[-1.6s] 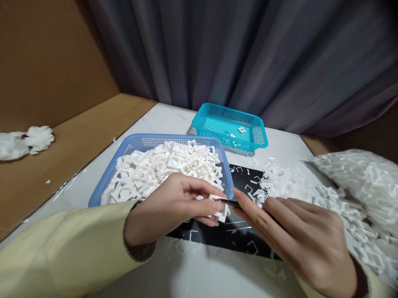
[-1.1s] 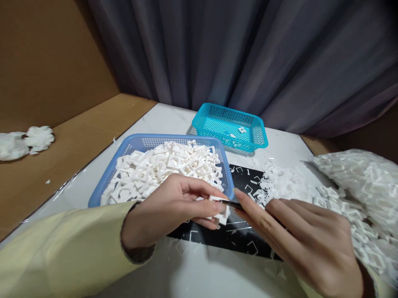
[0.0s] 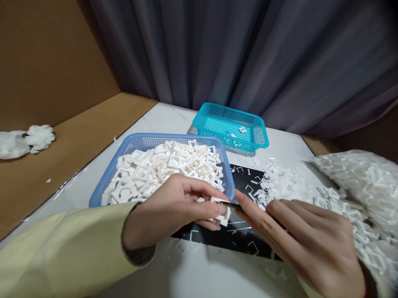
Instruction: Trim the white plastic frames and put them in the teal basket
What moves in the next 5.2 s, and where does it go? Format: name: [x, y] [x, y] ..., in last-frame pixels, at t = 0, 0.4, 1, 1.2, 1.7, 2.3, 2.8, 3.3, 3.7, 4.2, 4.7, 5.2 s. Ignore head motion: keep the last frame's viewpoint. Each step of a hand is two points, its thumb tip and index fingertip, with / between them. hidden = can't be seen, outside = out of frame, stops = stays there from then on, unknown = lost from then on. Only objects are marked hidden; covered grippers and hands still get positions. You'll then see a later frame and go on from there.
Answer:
right hand: [264, 229]/[240, 196] [262, 227]/[243, 196] [262, 227]/[244, 195] [261, 227]/[242, 196] [263, 227]/[241, 196] [264, 231]/[243, 197] [265, 233]/[241, 197] [273, 239]/[243, 198] [267, 235]/[240, 199] [268, 233]/[240, 197] [269, 235]/[242, 198] [266, 234]/[239, 198]

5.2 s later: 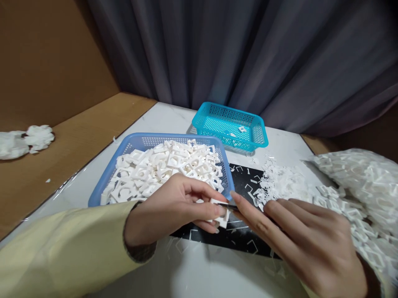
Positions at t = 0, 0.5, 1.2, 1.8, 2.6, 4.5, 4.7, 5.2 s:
white plastic frame: [221, 213] [221, 212] [220, 212] [220, 210] [221, 205] [215, 187] [217, 193] [213, 220]
pink utility knife: [234, 208] [233, 205] [232, 205] [230, 203] [242, 202] [300, 207] [252, 198] hidden
left hand: [231, 213]/[231, 208] [229, 208]/[230, 205] [227, 210]/[228, 206] [225, 208]/[228, 205] [227, 202]/[229, 199] [218, 181]/[219, 177] [214, 198]/[228, 183] [214, 229]/[258, 216]
right hand: [265, 232]/[238, 197] [266, 229]/[237, 197] [260, 230]/[234, 197] [255, 222]/[231, 194] [258, 220]/[245, 192] [294, 213]/[289, 201] [258, 202]/[254, 193] [220, 210]/[216, 222]

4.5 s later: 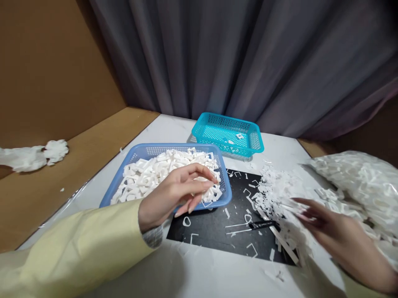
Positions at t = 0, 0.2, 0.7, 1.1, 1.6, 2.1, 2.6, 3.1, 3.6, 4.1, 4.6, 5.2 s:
white plastic frame: [210, 190] [211, 194] [208, 217] [211, 209] [215, 202] [216, 194] [216, 203] [219, 213] [217, 208] [221, 197] [218, 192] [218, 193]
pink utility knife: [295, 209] [250, 201] hidden hidden hidden hidden hidden hidden hidden [248, 200] stops
black-handled tweezers: [255, 225] [255, 225] [255, 225] [255, 225] [255, 225] [255, 225] [255, 225] [255, 225] [255, 225] [255, 225] [247, 225] [257, 211]
left hand: [212, 184]/[214, 181] [210, 199]/[221, 185] [208, 225]/[238, 208] [198, 232]/[215, 221] [218, 195]/[220, 194] [214, 192]/[210, 187] [219, 197]/[214, 195] [222, 201]/[222, 212] [220, 195]/[221, 208] [222, 191]/[219, 192] [217, 188]/[215, 186] [214, 196]/[216, 198]
right hand: [288, 214]/[283, 203] [254, 204]/[250, 196] [214, 209]/[212, 220] [217, 202]/[216, 216] [225, 198]/[222, 210] [221, 205]/[217, 206] [221, 207]/[222, 212] [225, 215]/[228, 216] [222, 207]/[224, 208] [249, 192]/[250, 201] [258, 228]/[250, 228] [260, 224]/[247, 210]

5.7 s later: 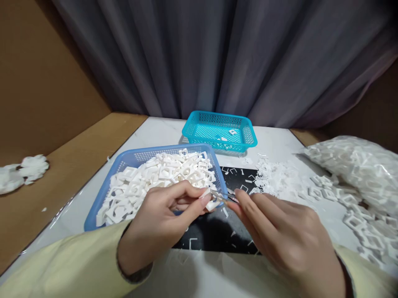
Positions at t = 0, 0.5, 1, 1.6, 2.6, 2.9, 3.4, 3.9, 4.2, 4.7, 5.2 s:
white plastic frame: [211, 199] [212, 199] [214, 203] [217, 203] [214, 198] [214, 199] [207, 202] [225, 185] [224, 185] [228, 192] [232, 193]
black-handled tweezers: [228, 199] [228, 197] [230, 183] [246, 200] [241, 245] stops
long white trimming tool: hidden hidden hidden hidden [269, 214] [273, 214] [314, 189] outside [363, 213] [309, 215] [325, 222]
left hand: [208, 201]/[208, 205] [206, 201]/[209, 205] [210, 204]/[212, 214] [212, 205]/[211, 202] [218, 201]/[211, 197] [218, 195]/[211, 199] [218, 194]/[211, 205] [232, 172]/[229, 170] [229, 177]/[228, 166] [236, 176]/[235, 165] [239, 182]/[239, 180]
right hand: [237, 212]/[234, 196] [241, 209]/[234, 197] [243, 186]/[244, 182] [251, 205]/[259, 212] [269, 213]/[268, 213] [279, 215]/[264, 209] [315, 211]/[297, 195] [322, 178]/[319, 176] [275, 204]/[272, 207] [252, 196]/[257, 206] [260, 202]/[276, 217]

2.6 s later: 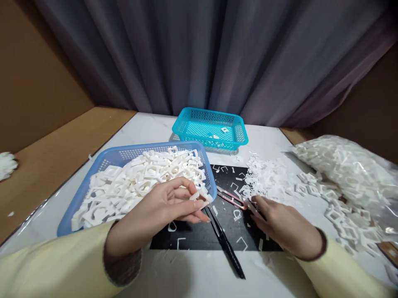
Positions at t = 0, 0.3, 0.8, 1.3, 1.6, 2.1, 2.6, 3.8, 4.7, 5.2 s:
white plastic frame: [201, 198] [201, 199] [193, 203] [211, 185] [211, 184] [215, 191] [218, 193] [214, 184] [214, 181] [215, 187]
long white trimming tool: [257, 211] [261, 211] [298, 187] [372, 177] [329, 210] [286, 213] [298, 220] [286, 226] [282, 199] [295, 218]
left hand: [205, 201]/[199, 197] [204, 195]/[198, 199] [204, 193]/[197, 205] [218, 171]/[216, 169] [217, 176]/[216, 165] [223, 175]/[223, 163] [225, 181]/[226, 179] [217, 169]/[225, 178] [217, 172]/[212, 181] [220, 175]/[211, 187]
right hand: [258, 210]/[257, 210] [266, 212]/[253, 207] [299, 209]/[283, 193] [306, 176]/[303, 175] [260, 203]/[256, 207] [238, 195]/[243, 205] [245, 202]/[261, 216] [241, 195]/[251, 210] [236, 187]/[245, 196] [242, 198]/[253, 210]

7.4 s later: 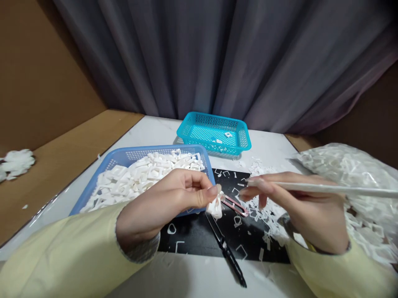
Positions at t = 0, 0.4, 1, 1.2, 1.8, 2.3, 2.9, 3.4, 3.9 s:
long white trimming tool: [317, 189] [305, 229] [296, 235] [293, 238] [290, 241] [288, 244] [284, 245] [284, 244] [276, 247]
left hand: [223, 191]/[212, 202] [224, 202]/[214, 205] [222, 204]/[218, 209] [223, 202]/[218, 209] [224, 203]/[220, 208] [224, 199]/[219, 208] [222, 202]/[220, 206] [222, 201]/[219, 206] [224, 198]/[219, 205]
right hand: [256, 186]/[251, 188] [253, 223]/[246, 219] [245, 220]/[257, 229] [246, 218]/[258, 233] [248, 218]/[257, 235] [246, 218]/[250, 230] [247, 219]/[248, 231] [245, 218]/[246, 229] [247, 217]/[242, 228]

